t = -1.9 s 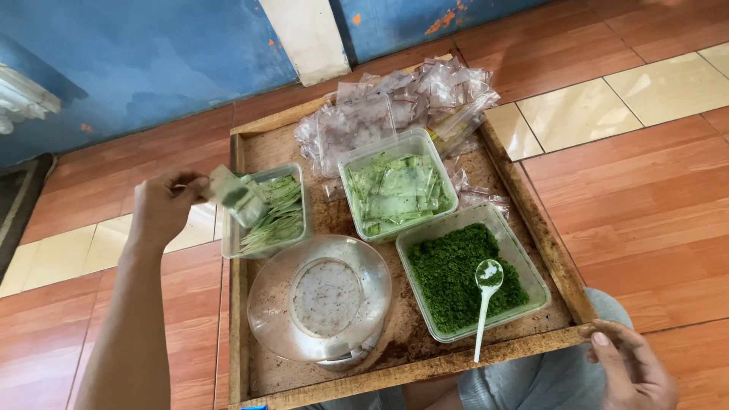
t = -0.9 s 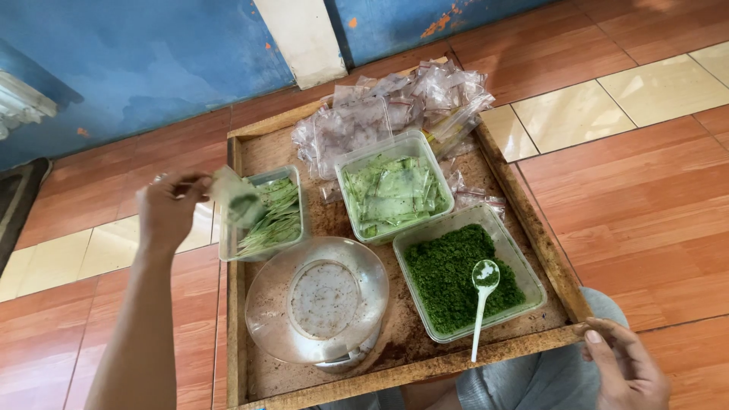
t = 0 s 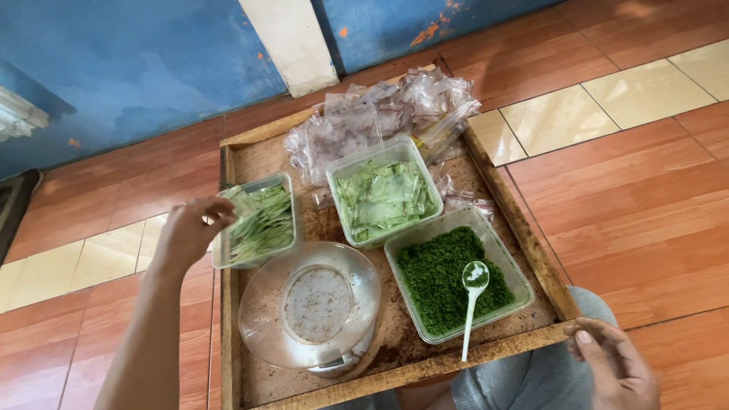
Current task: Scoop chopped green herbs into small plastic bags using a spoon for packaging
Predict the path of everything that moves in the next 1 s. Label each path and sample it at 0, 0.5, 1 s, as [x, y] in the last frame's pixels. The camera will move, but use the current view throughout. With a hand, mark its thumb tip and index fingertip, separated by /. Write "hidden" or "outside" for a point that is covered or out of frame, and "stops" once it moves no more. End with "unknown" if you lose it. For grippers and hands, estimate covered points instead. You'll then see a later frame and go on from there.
left hand: [234, 220]/[235, 209] [278, 256]/[285, 245] [452, 298]/[494, 272]
right hand: [583, 332]/[580, 323] [543, 346]/[551, 325] [503, 335]/[501, 310]

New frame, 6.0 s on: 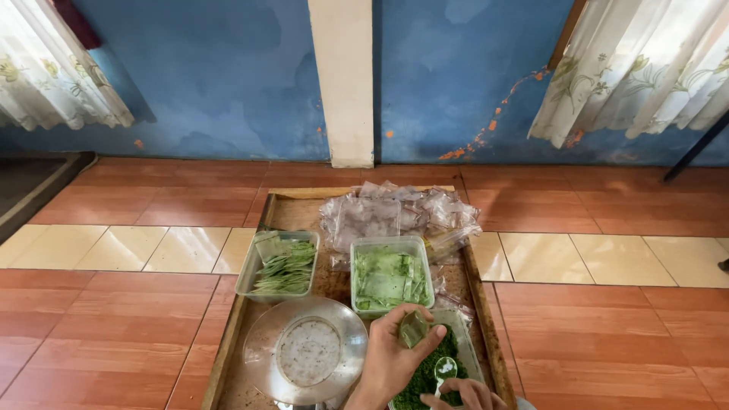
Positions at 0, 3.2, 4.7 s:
small plastic herb bag: [413, 330] [409, 363] [401, 361]
white plastic spoon: [440, 384] [486, 372] [456, 361]
left hand: [443, 327]/[433, 325] [433, 350]/[429, 353] [421, 353]/[420, 355]
right hand: [432, 400]/[428, 394] [501, 363]/[499, 369] [462, 351]/[455, 360]

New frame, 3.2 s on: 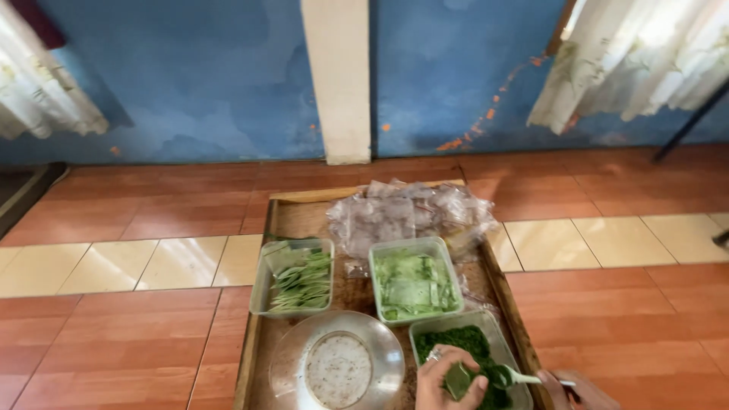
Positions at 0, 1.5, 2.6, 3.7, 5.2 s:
small plastic herb bag: [458, 380] [447, 378] [446, 389] [439, 389] outside
white plastic spoon: [530, 379] [495, 368] [497, 375] [495, 366] [451, 329]
left hand: [484, 366]/[476, 367] [470, 368]/[465, 369] [473, 381]/[470, 382] [466, 384]/[458, 387] outside
right hand: [546, 369]/[542, 375] [501, 357]/[493, 367] [503, 380]/[507, 383] [495, 371]/[498, 375] [451, 322]/[455, 328]

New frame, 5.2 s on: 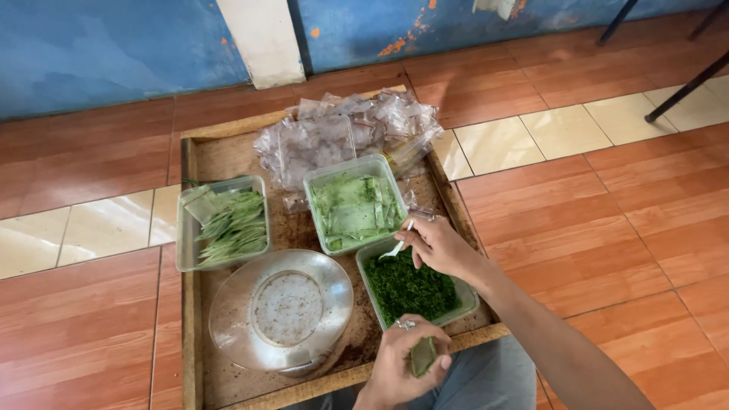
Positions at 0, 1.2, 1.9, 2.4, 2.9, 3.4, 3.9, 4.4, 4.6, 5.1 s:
small plastic herb bag: [421, 356] [412, 356] [417, 343] [404, 301] [407, 299] [411, 298] [419, 296] [417, 299] [417, 300] [405, 298]
white plastic spoon: [399, 245] [421, 285] [465, 290] [460, 301] [468, 301] [488, 283] [469, 287] [439, 311] [454, 302] [497, 284]
left hand: [451, 349]/[452, 345] [440, 356]/[440, 343] [447, 344]/[438, 341] [432, 293]/[424, 294] [431, 289]/[425, 288] [436, 293]/[429, 292] [439, 302]/[422, 277] [440, 298]/[427, 290] [436, 297]/[428, 287] [429, 290]/[424, 290]
right hand: [397, 239]/[403, 244] [438, 295]/[425, 288] [485, 283]/[483, 287] [477, 292]/[467, 297] [480, 291]/[472, 294] [528, 279]/[515, 283] [495, 280]/[484, 283] [454, 318]/[447, 318] [475, 306]/[465, 301] [521, 284]/[509, 285]

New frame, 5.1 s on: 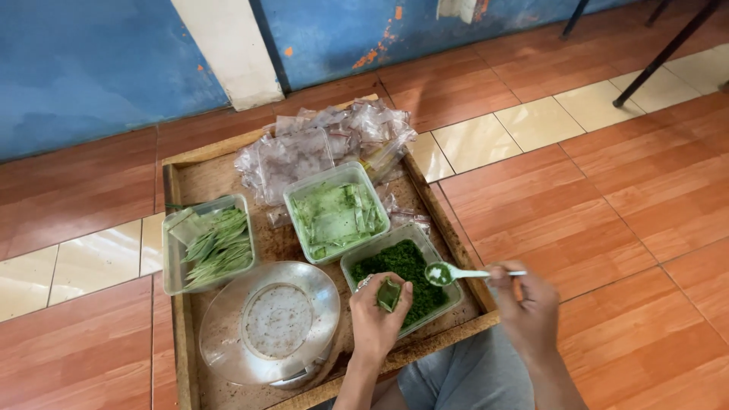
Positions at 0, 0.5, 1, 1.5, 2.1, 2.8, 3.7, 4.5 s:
small plastic herb bag: [387, 296] [388, 297] [390, 296] [392, 295] [406, 297] stops
white plastic spoon: [473, 273] [441, 291] [458, 283] [467, 277] [449, 277] [411, 309] [469, 277] [450, 281]
left hand: [409, 286]/[405, 286] [410, 285]/[404, 283] [411, 286]/[404, 285] [413, 285]/[407, 286] [422, 304]/[406, 281] [410, 300]/[409, 290] [419, 289]/[407, 285] [417, 288]/[407, 284]
right hand: [494, 270]/[485, 273] [449, 281]/[443, 286] [482, 270]/[475, 274] [497, 263]/[488, 267] [463, 266]/[458, 270] [414, 317]/[411, 319] [490, 267]/[486, 268] [473, 275]/[467, 271]

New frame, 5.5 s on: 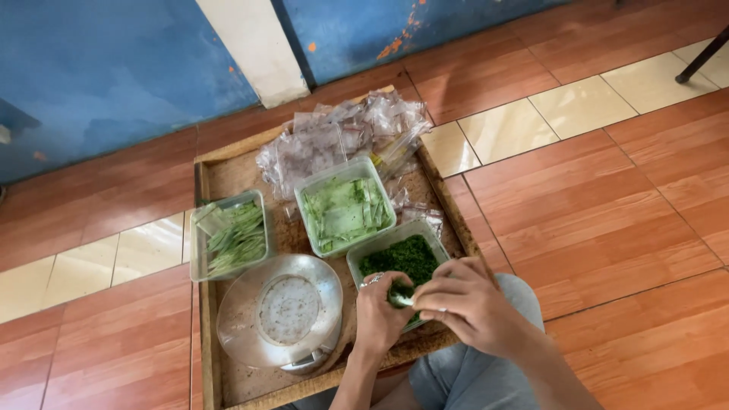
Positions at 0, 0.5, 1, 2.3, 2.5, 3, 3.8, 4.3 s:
white plastic spoon: [411, 303] [409, 304] [401, 317] [441, 271] [460, 262] [469, 266] [413, 303] [408, 292]
left hand: [421, 295]/[411, 284] [423, 298]/[415, 286] [412, 290]/[413, 287] [412, 287]/[401, 287] [412, 287]/[402, 285] [416, 288]/[404, 272] [425, 301]/[414, 281] [428, 293]/[422, 265]
right hand: [419, 316]/[413, 308] [412, 318]/[410, 313] [390, 316]/[393, 315] [455, 264]/[454, 267] [487, 253]/[484, 256] [505, 257]/[501, 258] [423, 312]/[415, 307] [412, 296]/[406, 295]

